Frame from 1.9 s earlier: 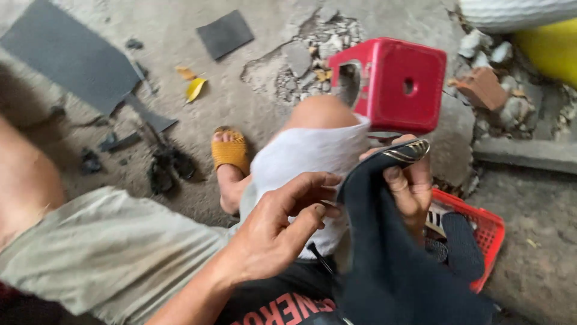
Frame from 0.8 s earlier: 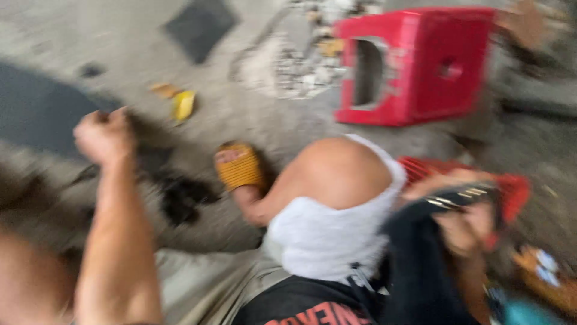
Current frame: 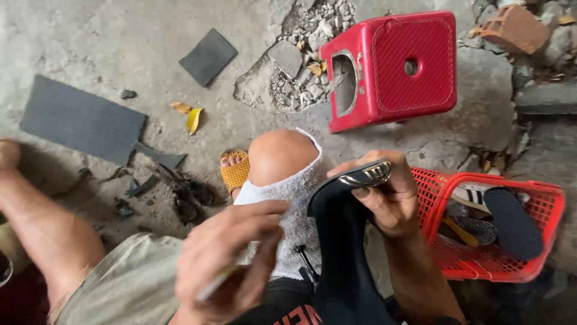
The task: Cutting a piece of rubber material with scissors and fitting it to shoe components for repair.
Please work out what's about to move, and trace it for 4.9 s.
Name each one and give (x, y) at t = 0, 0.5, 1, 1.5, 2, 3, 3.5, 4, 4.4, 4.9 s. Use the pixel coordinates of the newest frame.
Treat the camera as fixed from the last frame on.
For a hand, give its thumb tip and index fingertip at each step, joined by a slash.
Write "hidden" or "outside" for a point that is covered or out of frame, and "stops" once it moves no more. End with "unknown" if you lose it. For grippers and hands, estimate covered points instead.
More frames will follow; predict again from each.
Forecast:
black high-heeled ankle boot with gold toe trim: (344, 244) (352, 252) (353, 249) (357, 254) (353, 256) (364, 251) (362, 253) (364, 254) (366, 251) (361, 251)
thin pen refill with blue tip: (236, 266) (314, 252) (313, 239) (323, 233) (317, 238) (331, 239) (329, 253) (332, 251) (323, 267) (256, 207)
left hand: (280, 231)/(278, 226) (339, 241)/(340, 223) (322, 235)/(325, 219) (323, 236)/(325, 216) (304, 250)/(317, 224) (317, 251)/(318, 231) (316, 264)/(314, 248) (317, 266)/(314, 244) (307, 278)/(307, 259) (284, 283)/(288, 257)
right hand: (355, 187)/(368, 165) (361, 194)/(368, 173) (363, 187)/(374, 167) (359, 188)/(371, 167) (359, 187)/(372, 169) (359, 186)/(369, 173) (361, 184)/(374, 171) (365, 187)/(379, 171) (368, 180)/(383, 159) (370, 180)/(381, 160)

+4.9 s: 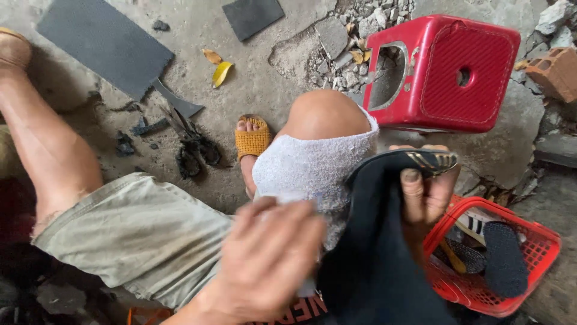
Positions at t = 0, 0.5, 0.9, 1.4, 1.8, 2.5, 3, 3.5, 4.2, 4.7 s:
black high-heeled ankle boot with gold toe trim: (374, 244) (321, 195) (257, 142) (225, 128) (122, 29) (164, 59) stops
pointed black rubber sole piece: hidden hidden hidden hidden (259, 92) (250, 75) (244, 80) (276, 132) (261, 157) (259, 148)
thin pen refill with blue tip: (274, 179) (237, 138) (217, 116) stops
large scissors with black wrapped handles: (191, 144) (191, 144) (191, 144) (191, 144) (191, 144) (195, 143) (179, 143) (192, 221) (221, 218) (230, 205)
left hand: (315, 248)/(320, 225) (206, 137)/(197, 144) (226, 235)/(185, 138) (188, 175)/(184, 180) (116, 57)/(114, 48) (213, 159)/(193, 164) (202, 156)/(203, 162) (206, 238)/(181, 203) (228, 249)/(221, 217) (233, 243)/(223, 207)
right hand: (409, 173)/(424, 157) (324, 121)/(331, 97) (277, 73)/(285, 59) (292, 63)/(257, 66) (284, 65)/(269, 63) (254, 76)/(258, 67) (242, 85)/(249, 80) (262, 145)/(274, 119) (248, 170)/(258, 145) (246, 164)/(256, 130)

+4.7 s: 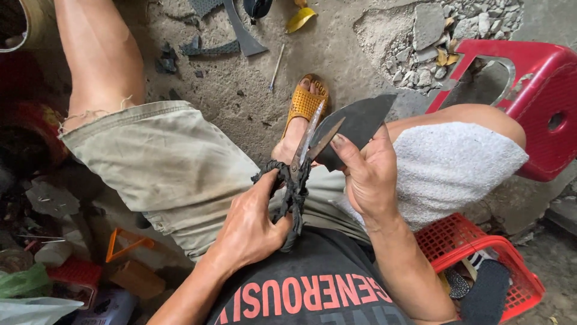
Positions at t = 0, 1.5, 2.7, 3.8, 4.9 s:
pointed black rubber sole piece: (353, 126) (370, 134) (354, 151) (347, 163) (332, 180)
left hand: (287, 214)/(281, 172) (284, 219)/(282, 203) (281, 219)/(278, 198) (285, 222)/(279, 210) (282, 217)/(283, 192)
right hand: (334, 138)/(354, 105) (342, 145)/(373, 104) (331, 167)/(343, 129) (351, 146)/(347, 131) (330, 160)/(321, 147)

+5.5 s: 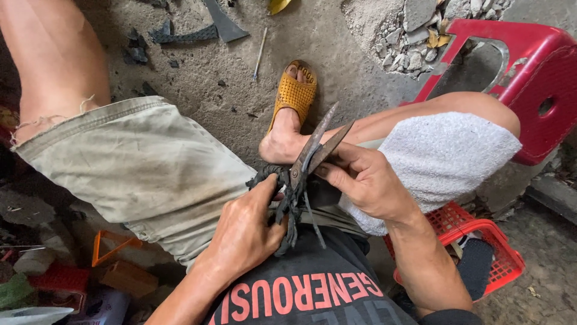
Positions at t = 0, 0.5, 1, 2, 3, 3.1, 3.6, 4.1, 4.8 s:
black high-heeled ankle boot with gold toe trim: outside outside outside (246, 74) outside outside (356, 299) (305, 319) (323, 305)
pointed black rubber sole piece: (325, 185) (322, 162) (337, 118) (322, 108) (390, 192) (367, 205) (379, 177) (310, 211) (322, 241)
large scissors with black wrapped handles: (297, 176) (282, 168) (187, 46) (185, 53) stops
left hand: (280, 219)/(277, 195) (271, 202)/(273, 172) (194, 78)/(179, 71) (218, 136)/(193, 97) (250, 200)/(174, 148) (279, 242)/(224, 190) (308, 221)/(283, 128) (286, 258)/(283, 162) (288, 256)/(305, 195)
right hand: (319, 169)/(308, 159) (322, 141)/(320, 139) (345, 100)/(346, 93) (351, 81)/(334, 74) (332, 236)/(406, 153) (324, 231)/(392, 164) (326, 196)/(394, 170) (307, 267)/(331, 221) (312, 270)/(343, 234)

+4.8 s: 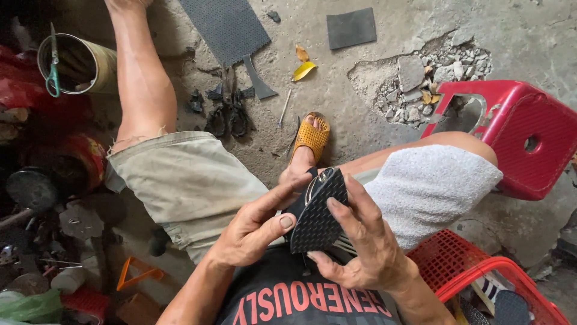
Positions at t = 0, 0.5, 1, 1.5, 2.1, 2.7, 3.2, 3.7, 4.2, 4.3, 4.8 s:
black high-heeled ankle boot with gold toe trim: (307, 197) (309, 193) (306, 199) (278, 200) (269, 201) (285, 209) (287, 218) (265, 206) (261, 193) (254, 193) (233, 190)
pointed black rubber sole piece: (320, 215) (321, 219) (328, 207) (321, 185) (318, 182) (319, 225) (318, 231) (224, 197) (245, 200) (251, 204) (270, 194)
left hand: (292, 218)/(308, 179) (290, 220)/(305, 187) (301, 210)/(316, 179) (298, 172)/(315, 154) (295, 170)/(315, 154) (304, 243)/(304, 200) (303, 249)/(305, 205) (204, 185)/(210, 161) (226, 195)/(228, 168) (238, 201)/(236, 172) (271, 210)/(260, 176)
right hand: (314, 250)/(334, 203) (314, 253)/(334, 210) (316, 249)/(342, 194) (317, 227)/(332, 162) (311, 223)/(328, 160) (300, 250)/(323, 229) (302, 253)/(319, 236) (277, 256)/(291, 197) (271, 241)/(275, 188) (272, 235)/(276, 192) (286, 221)/(273, 202)

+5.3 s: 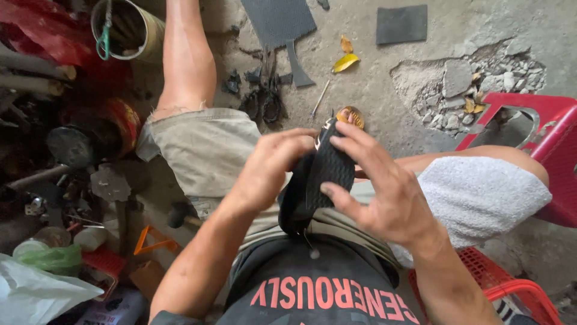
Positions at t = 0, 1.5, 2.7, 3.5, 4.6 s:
black high-heeled ankle boot with gold toe trim: (302, 188) (302, 193) (314, 149) (310, 139) (246, 134)
pointed black rubber sole piece: (332, 172) (333, 161) (327, 178) (285, 181) (275, 201)
left hand: (310, 143)/(324, 150) (299, 175)/(319, 122) (312, 200)/(312, 166) (277, 184)/(262, 157) (220, 231)/(195, 219)
right hand: (327, 189)/(335, 140) (323, 178)/(335, 137) (316, 202)/(331, 190) (305, 197)/(341, 174) (279, 203)/(309, 186)

